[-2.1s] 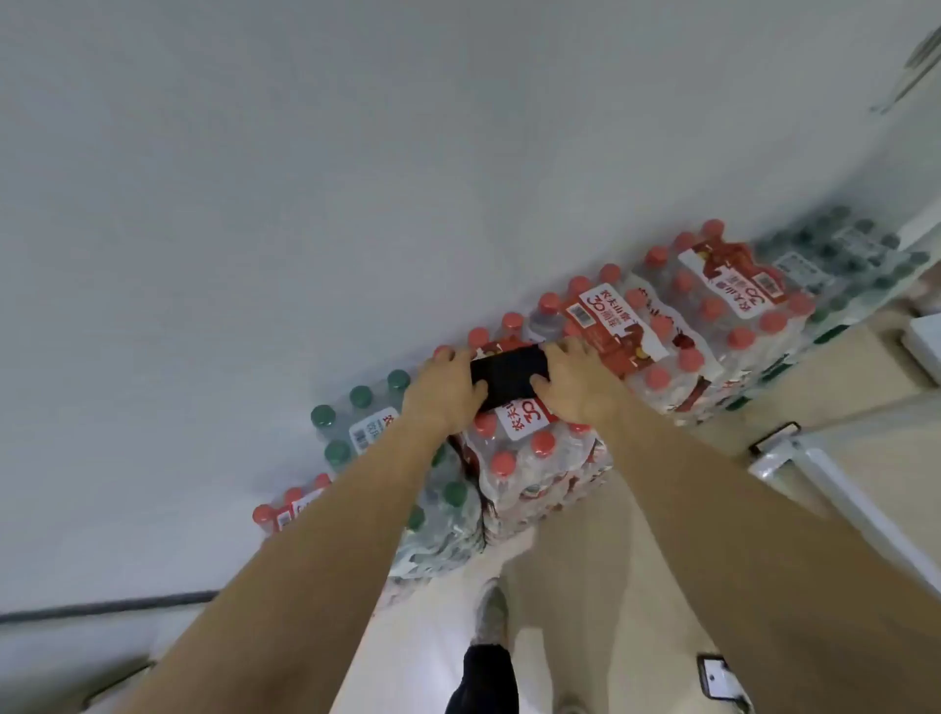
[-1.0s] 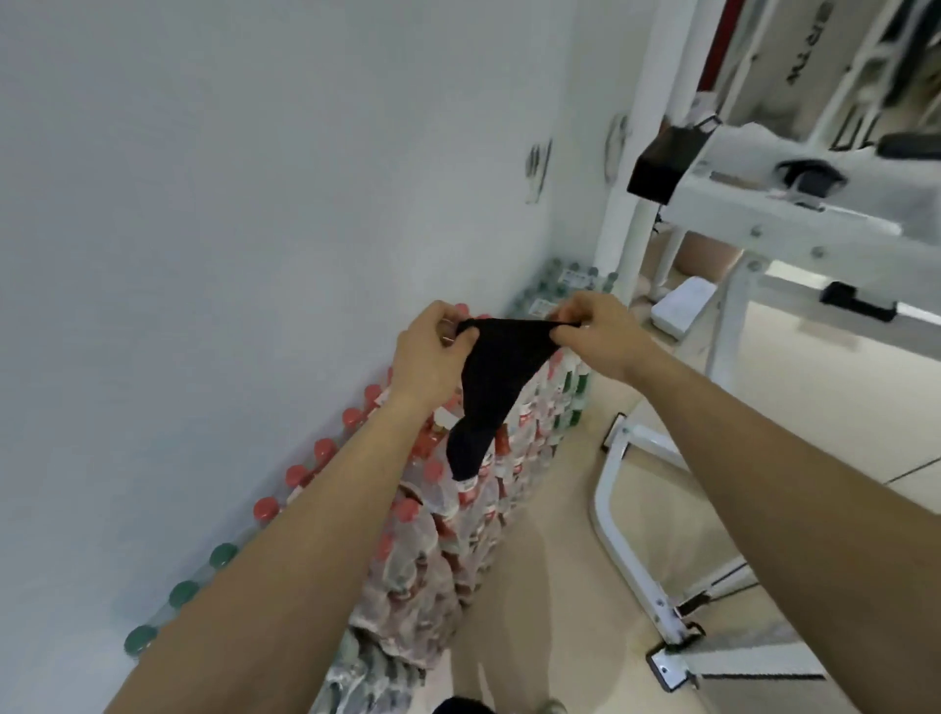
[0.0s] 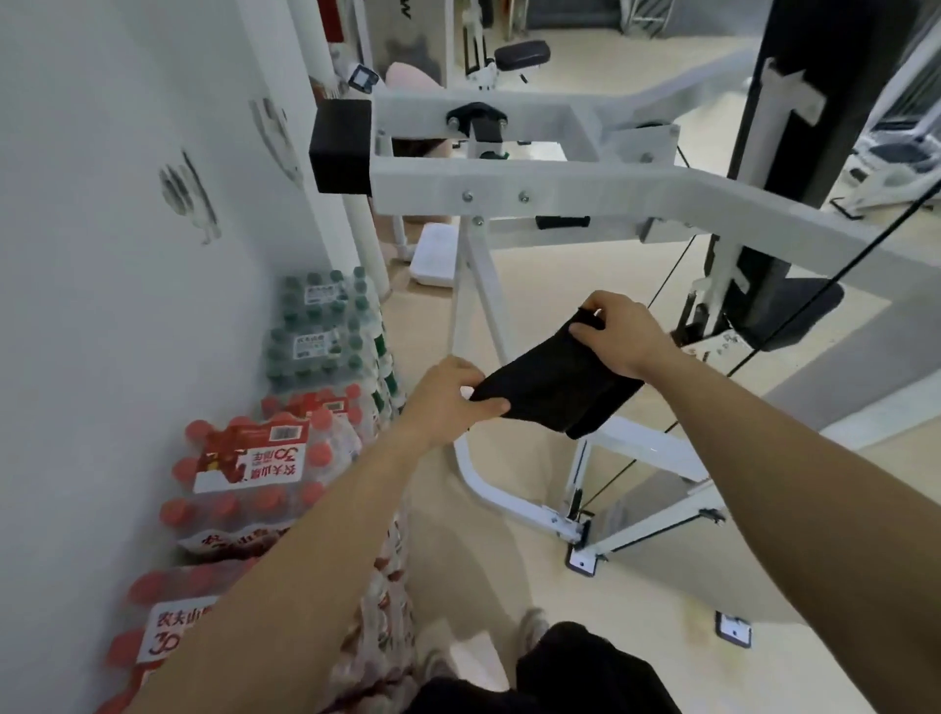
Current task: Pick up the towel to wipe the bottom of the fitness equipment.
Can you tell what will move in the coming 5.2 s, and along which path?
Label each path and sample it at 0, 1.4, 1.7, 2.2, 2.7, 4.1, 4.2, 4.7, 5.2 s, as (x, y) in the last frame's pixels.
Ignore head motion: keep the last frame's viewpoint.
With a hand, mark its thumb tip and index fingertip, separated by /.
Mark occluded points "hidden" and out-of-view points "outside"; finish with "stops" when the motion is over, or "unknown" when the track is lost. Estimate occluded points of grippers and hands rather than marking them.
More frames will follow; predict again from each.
black towel: (559, 380) (503, 328) (504, 333) (490, 292) (488, 289) (517, 365) (520, 367) (537, 381) (549, 396)
left hand: (506, 401)/(487, 404) (498, 306)/(487, 297) (498, 319)/(487, 315) (482, 262)/(470, 261) (478, 247)/(469, 248) (508, 341)/(494, 333) (509, 349)/(495, 341) (545, 389)/(511, 365) (546, 379)/(533, 382)
right hand: (573, 321)/(579, 316) (512, 315)/(504, 324) (508, 316)/(495, 321) (491, 264)/(477, 269) (484, 246)/(472, 259) (514, 338)/(501, 345) (516, 345)/(505, 353) (565, 395)/(578, 414) (559, 401)/(572, 410)

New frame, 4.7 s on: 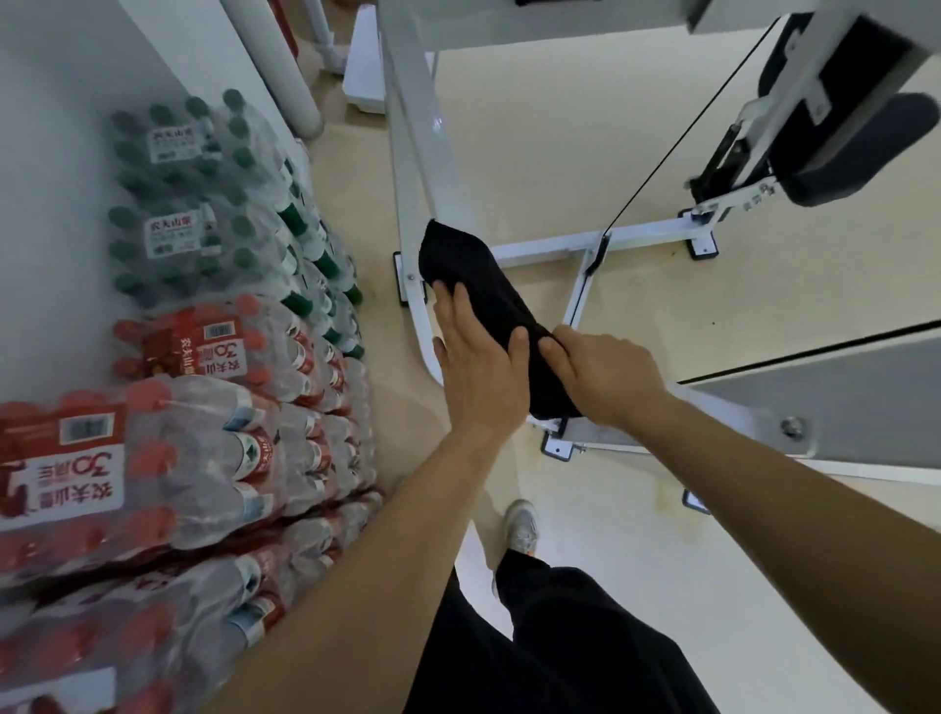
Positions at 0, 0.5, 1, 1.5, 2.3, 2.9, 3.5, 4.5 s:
black towel: (503, 312) (522, 333) (598, 374) (620, 381) (627, 382) (581, 368) (586, 381) (445, 474)
left hand: (515, 327)/(460, 286) (517, 308)/(498, 307) (585, 353)/(557, 352) (604, 355)/(578, 357) (611, 356)/(582, 360) (562, 383)/(554, 332) (569, 393)/(577, 337) (405, 460)/(393, 446)
right hand: (545, 336)/(565, 360) (536, 344)/(555, 352) (629, 364)/(638, 380) (647, 382)/(661, 384) (653, 394)/(663, 381) (594, 387)/(623, 361) (610, 400)/(631, 361) (488, 490)/(469, 441)

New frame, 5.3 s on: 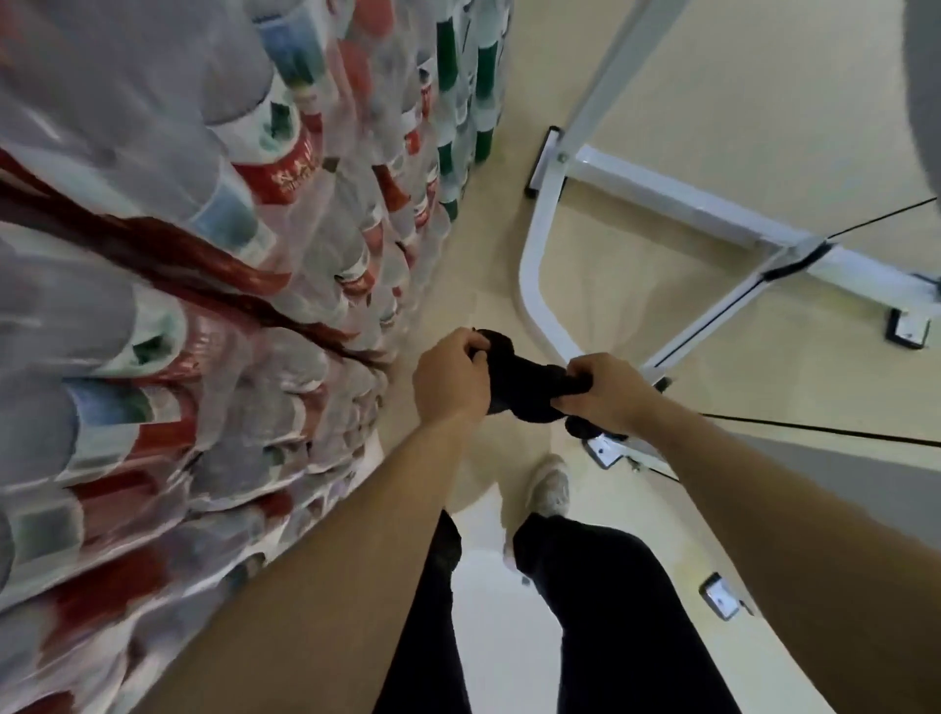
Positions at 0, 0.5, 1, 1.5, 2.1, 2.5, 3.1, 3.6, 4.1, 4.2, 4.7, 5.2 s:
black towel: (526, 386) (550, 339) (534, 312) (532, 267) (543, 214) (533, 258) (532, 258) (532, 320) (560, 351) (558, 348) (553, 346) (536, 320)
left hand: (472, 348)/(484, 341) (503, 313)/(507, 311) (524, 282)/(512, 266) (533, 226)/(535, 212) (549, 172)/(554, 163) (537, 221)/(540, 208) (535, 223)/(539, 211) (533, 283)/(521, 256) (566, 330)/(556, 327) (564, 329)/(556, 324) (561, 325)/(554, 320) (543, 301)/(539, 294)
right hand: (558, 402)/(572, 399) (584, 317)/(589, 318) (534, 294)/(529, 289) (545, 233)/(545, 224) (559, 178)/(554, 179) (545, 222)/(552, 209) (544, 224)/(553, 210) (539, 300)/(540, 306) (571, 350)/(577, 355) (571, 344)/(575, 351) (559, 344)/(575, 338) (534, 324)/(558, 311)

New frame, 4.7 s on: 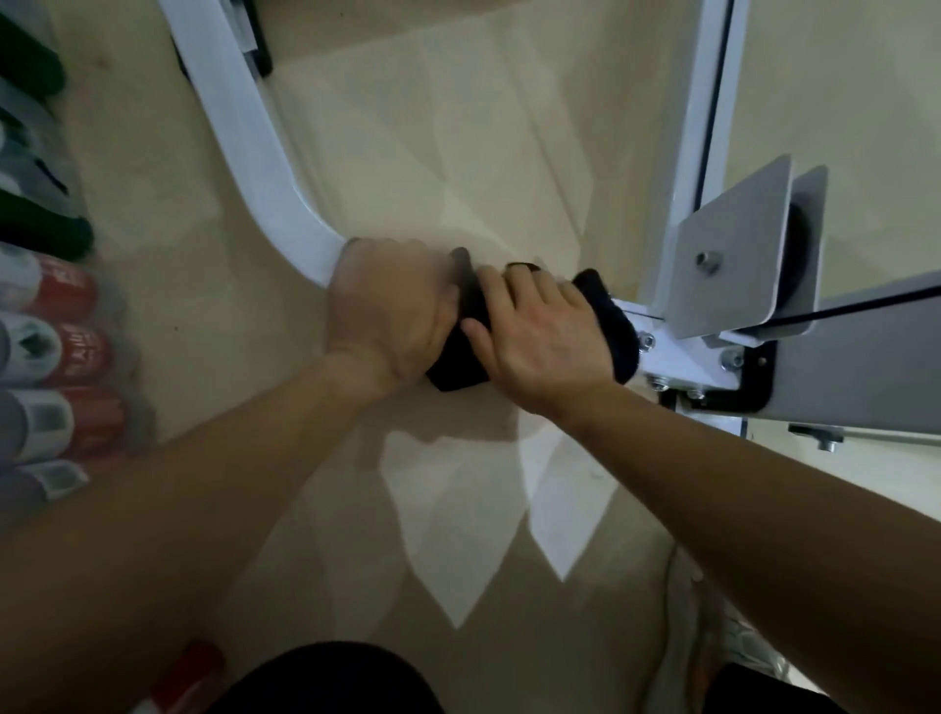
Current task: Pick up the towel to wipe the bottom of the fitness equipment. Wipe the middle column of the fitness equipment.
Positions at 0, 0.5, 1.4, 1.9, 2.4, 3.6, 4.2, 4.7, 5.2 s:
black towel: (465, 327) (388, 302) (300, 248) (318, 269) (351, 271) outside hidden hidden hidden
left hand: (443, 272)/(425, 275) (365, 252)/(353, 245) (248, 138)/(202, 82) (256, 182)/(208, 138) (312, 226)/(320, 194) unknown
right hand: (471, 314)/(494, 275) (389, 315)/(417, 250) (265, 166)/(287, 171) (281, 211)/(298, 185) (350, 303)/(366, 225) unknown

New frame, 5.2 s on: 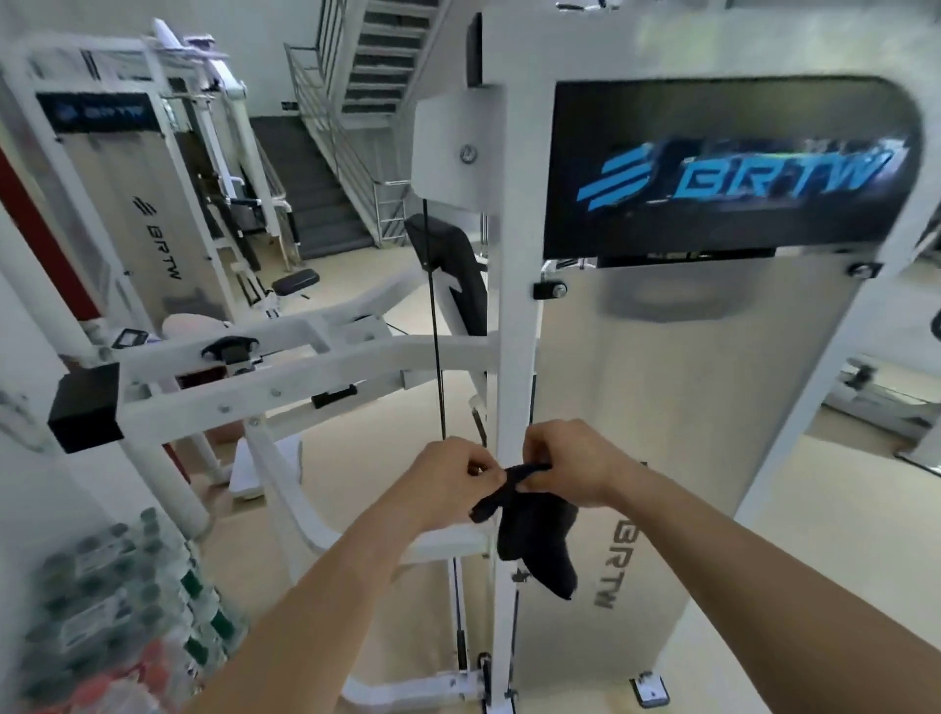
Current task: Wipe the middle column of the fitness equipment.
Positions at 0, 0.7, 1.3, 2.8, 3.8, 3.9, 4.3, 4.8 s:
black towel: (535, 523) (544, 193) (572, 158) (512, 162) (436, 226) (435, 227) (430, 218) (442, 168)
left hand: (501, 469)/(501, 487) outside (567, 21)/(560, 11) (489, 32)/(484, 2) (420, 178)/(405, 103) (417, 182)/(407, 119) (393, 132)/(404, 115) (440, 137)/(445, 87)
right hand: (518, 483)/(533, 465) outside/(606, 9) outside (511, 15)/(518, 28) (448, 207)/(454, 149) (450, 228)/(460, 163) (465, 152)/(467, 110) (438, 183)/(471, 115)

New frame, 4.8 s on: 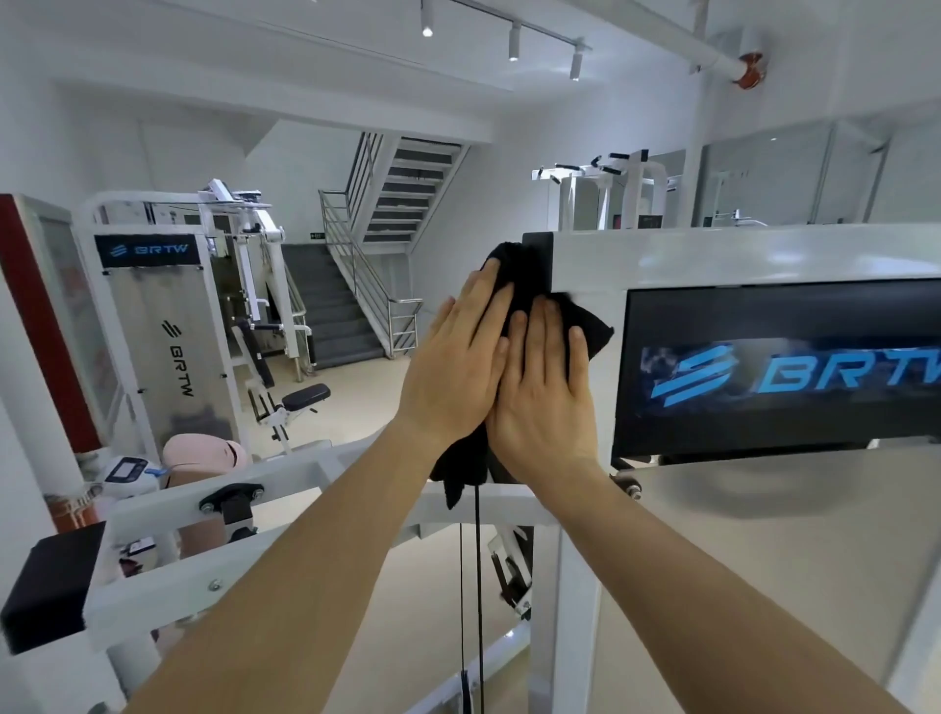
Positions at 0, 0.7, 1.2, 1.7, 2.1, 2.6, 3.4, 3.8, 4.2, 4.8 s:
black towel: (500, 361) (502, 419) (565, 403) (591, 408) (592, 397) (579, 421) (566, 510) (568, 509) (553, 544) (563, 499)
left hand: (498, 330)/(504, 282) (484, 398)/(504, 358) (548, 356)/(542, 304) (581, 399)/(560, 343) (577, 356)/(553, 309) (561, 379)/(555, 329) (549, 487)/(552, 437) (555, 475)/(552, 425) (544, 510)/(549, 467) (551, 474)/(544, 430)
right hand: (494, 375)/(533, 310) (494, 461)/(524, 396) (572, 406)/(609, 330) (601, 420)/(608, 356) (586, 373)/(608, 303) (581, 397)/(595, 328) (566, 493)/(579, 435) (572, 490)/(586, 433) (561, 535)/(570, 486) (565, 501)/(592, 458)

